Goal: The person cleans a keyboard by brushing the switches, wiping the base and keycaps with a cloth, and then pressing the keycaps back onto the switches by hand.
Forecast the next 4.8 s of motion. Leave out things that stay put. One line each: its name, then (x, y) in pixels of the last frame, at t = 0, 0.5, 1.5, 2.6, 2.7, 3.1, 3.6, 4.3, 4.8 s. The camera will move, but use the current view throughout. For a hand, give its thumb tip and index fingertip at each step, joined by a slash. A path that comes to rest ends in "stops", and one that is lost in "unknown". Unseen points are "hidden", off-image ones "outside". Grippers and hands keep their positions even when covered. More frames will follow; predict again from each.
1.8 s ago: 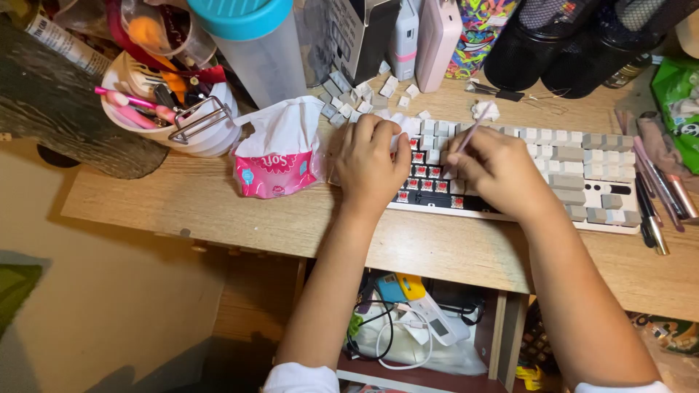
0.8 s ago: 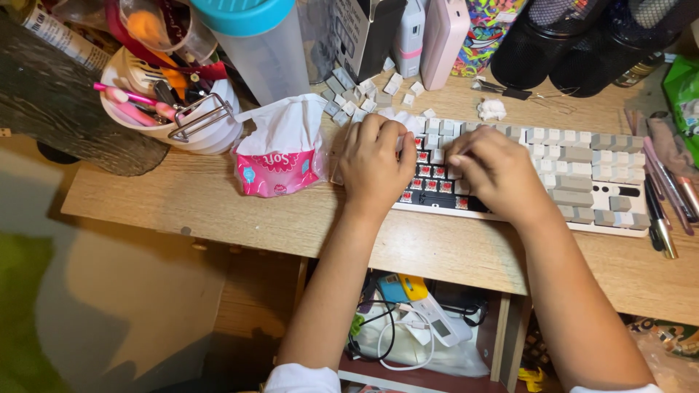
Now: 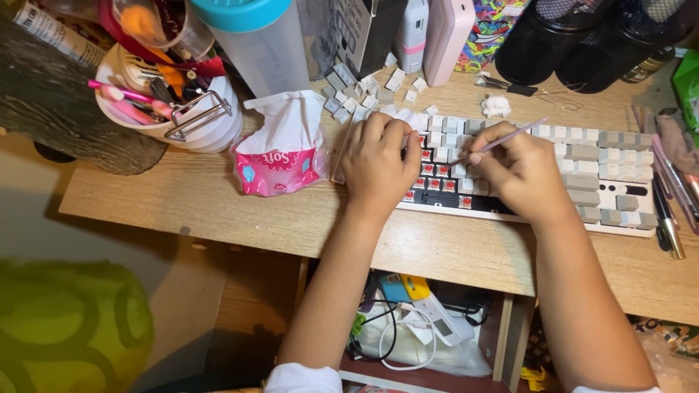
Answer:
thin lilac brush: (498, 142) (486, 147) (501, 164) stops
black-handled wire keycap puller: (521, 90) (521, 90) (540, 79) (558, 70) (529, 88) (486, 110) (457, 115) (456, 110) (458, 98)
left hand: (413, 133)/(407, 135) (415, 137)/(409, 138) (490, 149)/(479, 140) (495, 152)/(486, 124) (491, 155)/(478, 119) (452, 151)/(448, 132) (431, 148)/(430, 133) (439, 137)/(434, 123) (444, 126)/(440, 115)
right hand: (474, 155)/(477, 151) (465, 168)/(467, 162) (541, 92)/(553, 80) (531, 100)/(539, 79) (513, 117)/(520, 102) (471, 131)/(480, 116) (446, 130)/(459, 130) (447, 128)/(448, 120) (449, 116)/(452, 110)

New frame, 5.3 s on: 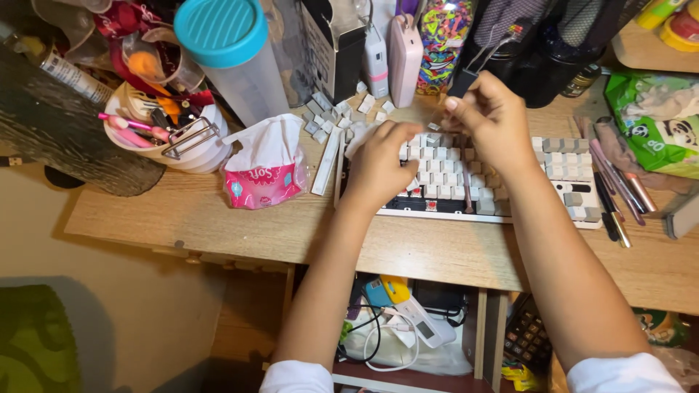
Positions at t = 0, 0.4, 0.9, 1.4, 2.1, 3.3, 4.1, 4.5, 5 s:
thin lilac brush: (466, 175) (466, 175) (466, 175) (495, 104) (464, 127) (491, 117) (472, 121) (459, 129) (473, 118)
black-handled wire keycap puller: (463, 84) (454, 109) hidden hidden (513, 114) stops
white keycap: (409, 172) (409, 182) (415, 152) (418, 141) stops
left hand: (414, 159)/(418, 129) (417, 190)/(407, 176) (414, 163)/(412, 151) (419, 155)/(419, 130) (418, 150)/(417, 129) (420, 151)/(423, 130) (421, 149)/(419, 128) stops
right hand: (450, 101)/(453, 95) (462, 121)/(460, 109) (473, 113)/(475, 107) (501, 93)/(500, 88) (450, 131)/(455, 128) (472, 121)/(483, 115) (455, 124)/(456, 121) (448, 130)/(446, 128) (454, 120)/(454, 115)

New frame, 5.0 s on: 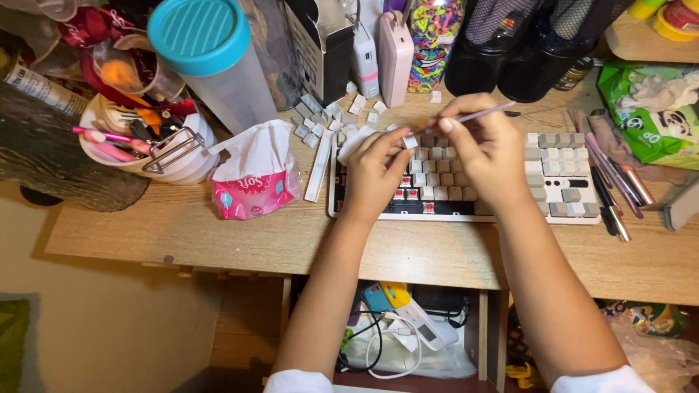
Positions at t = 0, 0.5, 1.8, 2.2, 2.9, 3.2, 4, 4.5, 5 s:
thin lilac brush: (466, 118) (446, 130) hidden hidden hidden hidden hidden hidden hidden
white keycap: (410, 141) (405, 137) (350, 126) (378, 125) (426, 123) (424, 116) (412, 122) (411, 130) (416, 126)
white cleaning wipe: (354, 142) (354, 142) (375, 112) (421, 129) (446, 111) (450, 122) (433, 130) (427, 137) (443, 127)
left hand: (411, 151)/(407, 129) (405, 148)/(403, 124) (342, 133)/(343, 129) (402, 120)/(407, 112) (413, 126)/(415, 125) (411, 122)/(416, 116) (401, 127)/(409, 108) (398, 130)/(400, 122) (403, 130)/(404, 122)
right hand: (447, 120)/(446, 115) (435, 149)/(440, 136) (386, 113)/(390, 106) (421, 132)/(427, 127) (439, 106)/(446, 100) (452, 108)/(448, 105) (422, 132)/(427, 109) (412, 139)/(415, 122) (441, 115)/(443, 107)

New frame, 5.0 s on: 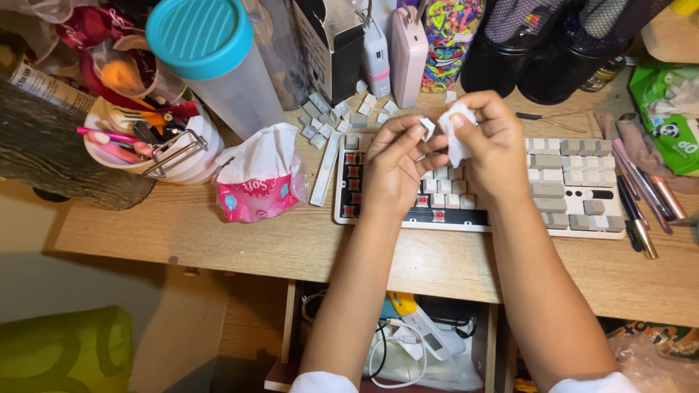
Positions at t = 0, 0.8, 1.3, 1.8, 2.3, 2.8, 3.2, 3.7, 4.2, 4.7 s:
white keycap: (427, 128) (423, 131) (448, 128) (444, 129) hidden hidden hidden hidden hidden (424, 128)
white cleaning wipe: (457, 131) (441, 142) (463, 120) (465, 125) (443, 135) (441, 135) (448, 130) (451, 141) (445, 143) (468, 124)
left hand: (414, 132)/(415, 123) (408, 127)/(406, 124) (436, 137)/(432, 124) (433, 136)/(437, 117) (413, 123)/(410, 111) (411, 127)/(415, 121) (416, 124)/(423, 119) (421, 126)/(427, 111) (418, 127)/(421, 105) (416, 124)/(413, 114)
right hand: (455, 117)/(458, 109) (441, 133)/(444, 127) (454, 113)/(463, 106) (450, 119)/(453, 114) (428, 134)/(429, 118) (427, 133)/(434, 131) (436, 125)/(439, 126) (441, 133)/(440, 119) (433, 141)/(436, 129) (469, 106)/(483, 95)

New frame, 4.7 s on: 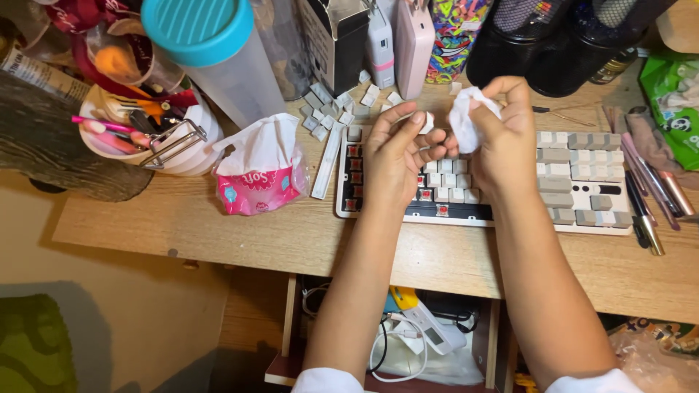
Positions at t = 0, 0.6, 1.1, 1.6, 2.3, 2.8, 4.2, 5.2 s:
white keycap: (426, 122) (442, 125) (443, 128) (446, 131) (449, 137) stops
white cleaning wipe: (471, 118) (486, 114) (451, 128) (453, 131) (455, 136) hidden (474, 127) (471, 144)
left hand: (417, 118)/(414, 108) (446, 134)/(430, 96) (448, 139)/(436, 104) (449, 141)/(456, 123) (455, 145)/(455, 116) (451, 145)/(452, 124) (457, 141)/(444, 119) (456, 147)/(465, 137)
right hand: (472, 100)/(486, 88) (476, 117)/(471, 100) (456, 127)/(456, 118) (466, 151)/(461, 131) (463, 145)/(459, 137) (470, 147)/(462, 130) (460, 129)/(465, 117) (477, 152)/(473, 135)

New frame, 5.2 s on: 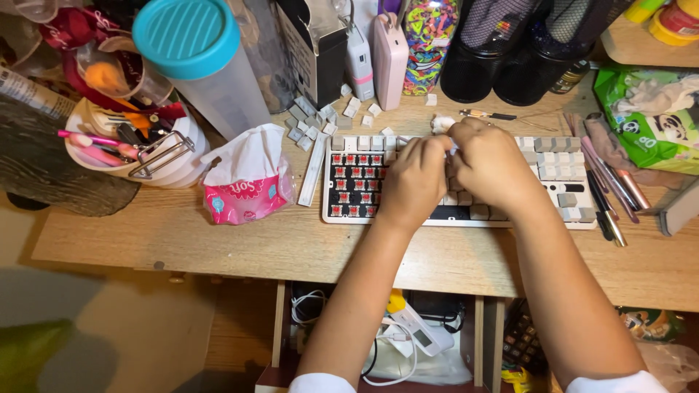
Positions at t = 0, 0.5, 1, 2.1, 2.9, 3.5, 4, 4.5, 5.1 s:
white keycap: (435, 142) (436, 143) (436, 141) (432, 146) (431, 148) (429, 149) (417, 130) (426, 139) (416, 136)
white cleaning wipe: (451, 150) (468, 129) (479, 124) (456, 142) (449, 144) (453, 136) (473, 125) (440, 145) (458, 121)
left hand: (438, 153)/(445, 143) (440, 147)/(431, 133) (435, 149)/(426, 131) (429, 149)/(432, 135) (429, 156)/(432, 128) (428, 153)/(430, 139) (416, 140)/(405, 119) (424, 146)/(414, 120) (410, 144)/(415, 119)
right hand: (457, 157)/(453, 142) (466, 133)/(463, 131) (473, 124)/(472, 114) (440, 144)/(445, 137) (445, 148)/(439, 127) (436, 137)/(440, 132) (460, 126)/(464, 117) (444, 143)/(438, 134) (449, 123)/(456, 110)

